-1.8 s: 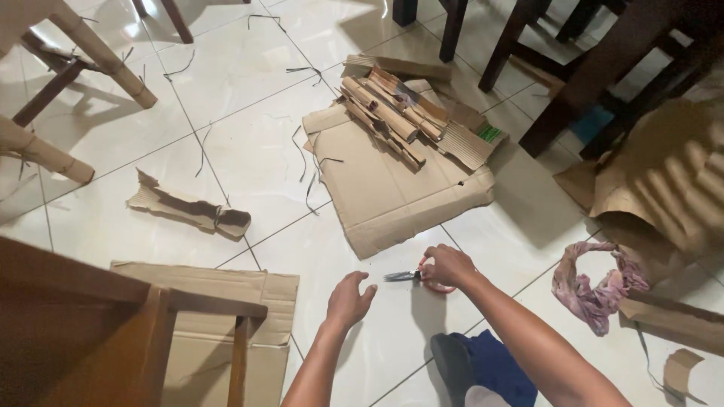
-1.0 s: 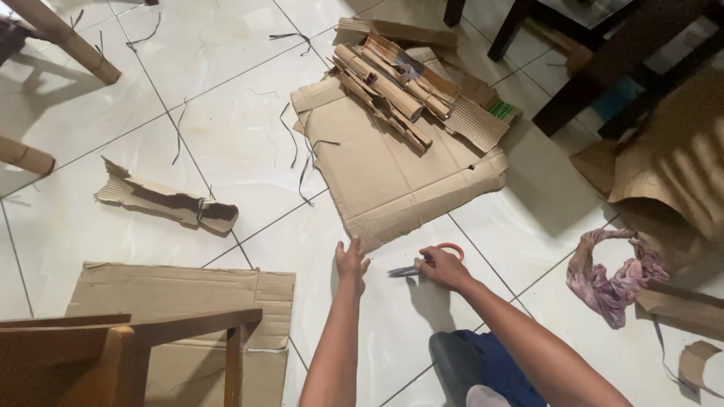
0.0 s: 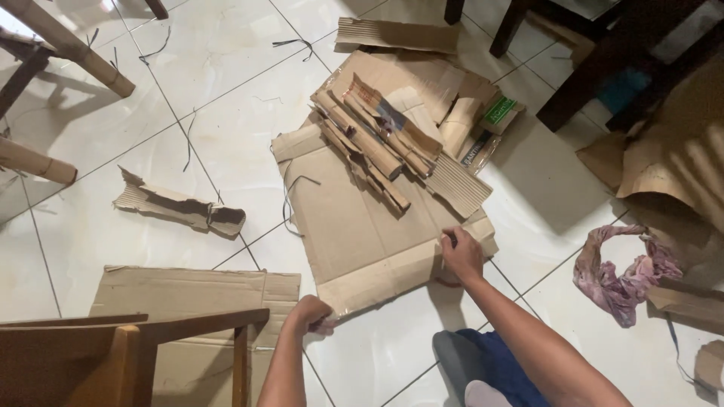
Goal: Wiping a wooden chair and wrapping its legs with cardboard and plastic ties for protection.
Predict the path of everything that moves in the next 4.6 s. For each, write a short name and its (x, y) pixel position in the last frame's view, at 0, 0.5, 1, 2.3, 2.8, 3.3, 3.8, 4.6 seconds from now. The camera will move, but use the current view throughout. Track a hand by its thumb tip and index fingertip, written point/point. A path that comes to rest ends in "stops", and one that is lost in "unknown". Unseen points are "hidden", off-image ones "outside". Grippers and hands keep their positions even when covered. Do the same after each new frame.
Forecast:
large flat cardboard sheet: (379, 215) (368, 237) (383, 218) (408, 216) stops
corrugated cardboard strip: (452, 181) (437, 214) (369, 266) (343, 317) outside outside outside outside
rolled cardboard bundle with blue print: (391, 122) (391, 122) (359, 179) (363, 232) (378, 272) (342, 326) stops
left hand: (327, 313)/(329, 316) (306, 343)/(306, 348) (331, 335)/(329, 340) (368, 305)/(372, 280) (368, 342)/(356, 309) outside outside outside
right hand: (445, 238)/(444, 235) (466, 234)/(485, 213) (424, 289)/(421, 264) outside outside outside outside outside

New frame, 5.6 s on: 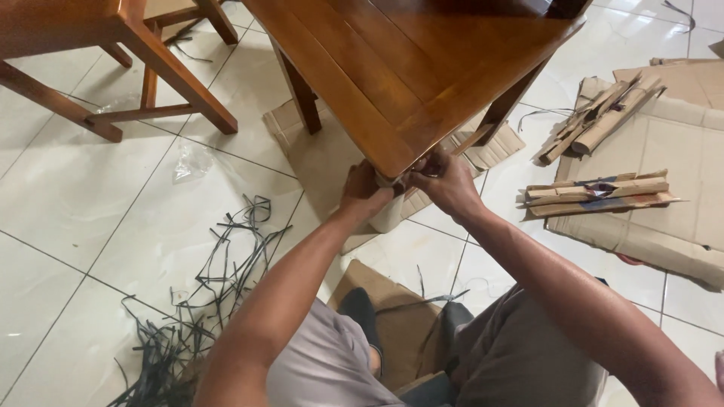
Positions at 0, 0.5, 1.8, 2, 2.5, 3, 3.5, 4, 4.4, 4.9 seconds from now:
corrugated cardboard strip: (388, 203) (386, 201) (392, 195) (393, 197) (390, 196) (391, 187) (394, 196) (391, 186) (392, 189) (387, 202)
left hand: (402, 188)/(383, 166) (406, 181)/(390, 160) (407, 174)/(395, 147) (407, 174)/(398, 146) (417, 177)/(402, 156) (418, 188)/(400, 168) (422, 197)/(400, 173) (412, 196)/(370, 161) (406, 203)/(370, 173) (381, 227)/(351, 198)
right hand: (403, 180)/(411, 172) (400, 164)/(404, 164) (427, 313)/(423, 306) (411, 337)/(406, 336) (406, 218)/(406, 213) (395, 210)/(404, 197) (402, 203)/(396, 187) (399, 211)/(404, 198) (404, 212)/(415, 211) (411, 240)/(427, 222)

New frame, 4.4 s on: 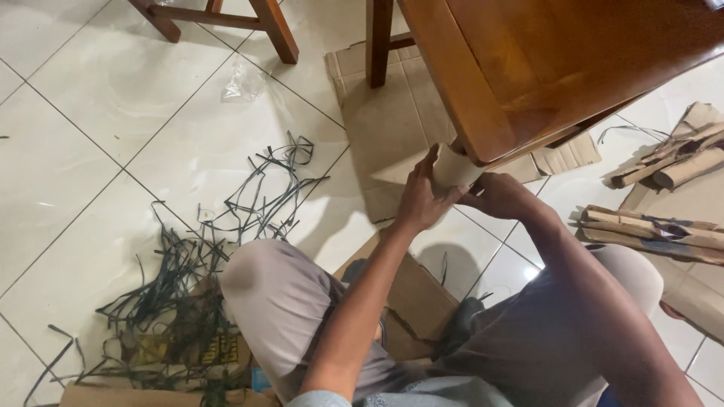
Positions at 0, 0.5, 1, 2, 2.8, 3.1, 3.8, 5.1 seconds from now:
corrugated cardboard strip: (454, 170) (444, 182) (446, 183) (446, 183) (446, 183) (446, 183) (443, 182) (451, 166)
black plastic tie: (303, 153) (303, 153) (303, 153) (339, 184) (396, 217) (418, 204) (559, 154) (481, 174)
left hand: (469, 190)/(436, 146) (431, 207)/(405, 167) (356, 207)/(343, 197) (350, 199)/(344, 193) (393, 215)/(371, 205) (386, 204)/(388, 203) (440, 203)/(413, 174) (474, 178)/(449, 138)
right hand: (459, 197)/(468, 198) (456, 228)/(475, 212) (424, 257)/(426, 242) (418, 249)/(419, 233) (414, 222)/(416, 228) (441, 216)/(444, 216) (585, 177)/(580, 167) (458, 175)/(468, 161)

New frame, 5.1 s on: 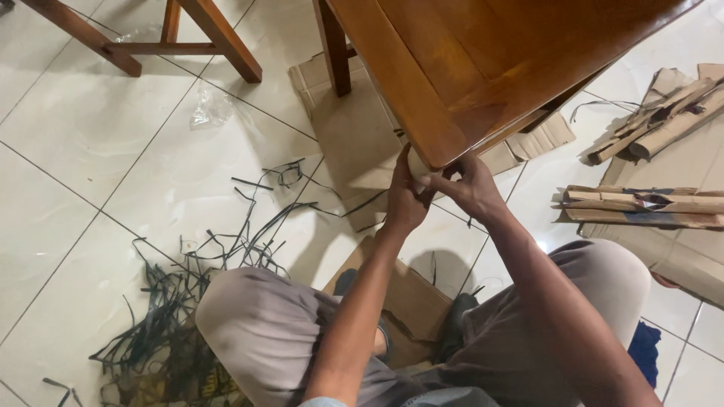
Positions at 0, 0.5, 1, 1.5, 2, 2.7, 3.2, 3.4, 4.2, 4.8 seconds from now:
corrugated cardboard strip: (421, 172) (418, 183) (414, 181) (419, 183) (426, 186) (421, 179) stops
black plastic tie: (443, 181) (404, 161) (398, 151) (406, 172) (415, 177) (422, 184) (426, 190) (426, 192) (418, 199) (425, 197)
left hand: (445, 182)/(414, 144) (412, 178)/(408, 146) (374, 150)/(376, 147) (404, 172)/(406, 171) (408, 171)/(408, 172) (413, 178)/(412, 182) (427, 188)/(423, 184) (423, 194)/(421, 188) (421, 207)/(424, 203) (413, 212)/(412, 197)
right hand: (426, 182)/(435, 166) (412, 185)/(424, 167) (407, 183)/(422, 169) (407, 184)/(424, 171) (430, 181)/(452, 170) (433, 181)/(430, 183) (422, 216)/(418, 215) (419, 219)/(414, 224) (423, 190)/(421, 196) (423, 185)/(416, 193)

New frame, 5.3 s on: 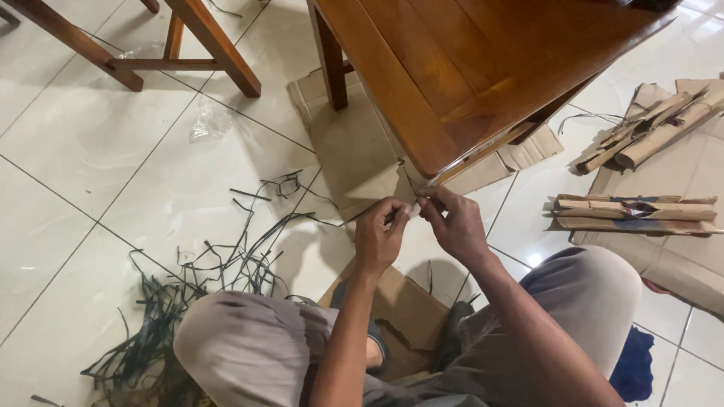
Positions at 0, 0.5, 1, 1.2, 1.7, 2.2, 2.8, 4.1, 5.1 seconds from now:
black plastic tie: (414, 199) (412, 195) (412, 194) (414, 194) (415, 193) (416, 194) (421, 184) (421, 189) (416, 193)
left hand: (406, 209)/(409, 211) (399, 198)/(413, 196) (386, 193)/(412, 189) (390, 194)/(415, 190) (415, 209)/(415, 196) (400, 188)/(406, 203) (392, 174)/(397, 182) (394, 165)/(404, 182) (413, 189)/(406, 184)
right hand: (421, 203)/(419, 196) (420, 199)/(419, 198) (420, 200)/(421, 199) (421, 199)/(426, 195) (427, 199)/(422, 196) (430, 204)/(425, 192) (444, 188)/(445, 180) (441, 207)/(434, 199) (432, 205)/(422, 198)

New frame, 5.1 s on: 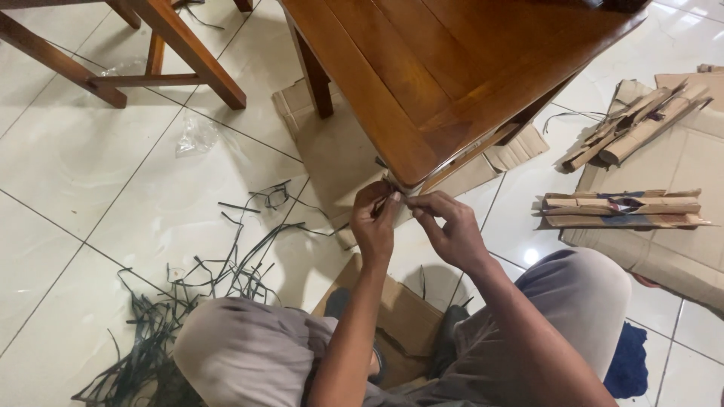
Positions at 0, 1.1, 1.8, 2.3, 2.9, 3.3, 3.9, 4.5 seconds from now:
left hand: (398, 196)/(390, 191) (402, 197)/(404, 192) (398, 196)/(400, 193) (400, 200)/(402, 201) (399, 199)/(401, 203) (377, 192)/(381, 194) (392, 186)/(392, 191) (390, 184)/(391, 185)
right hand: (417, 211)/(406, 204) (412, 202)/(411, 202) (409, 200)/(406, 197) (410, 200)/(408, 199) (411, 204)/(409, 202) (428, 198)/(428, 198) (427, 215)/(422, 204) (439, 209)/(427, 205)

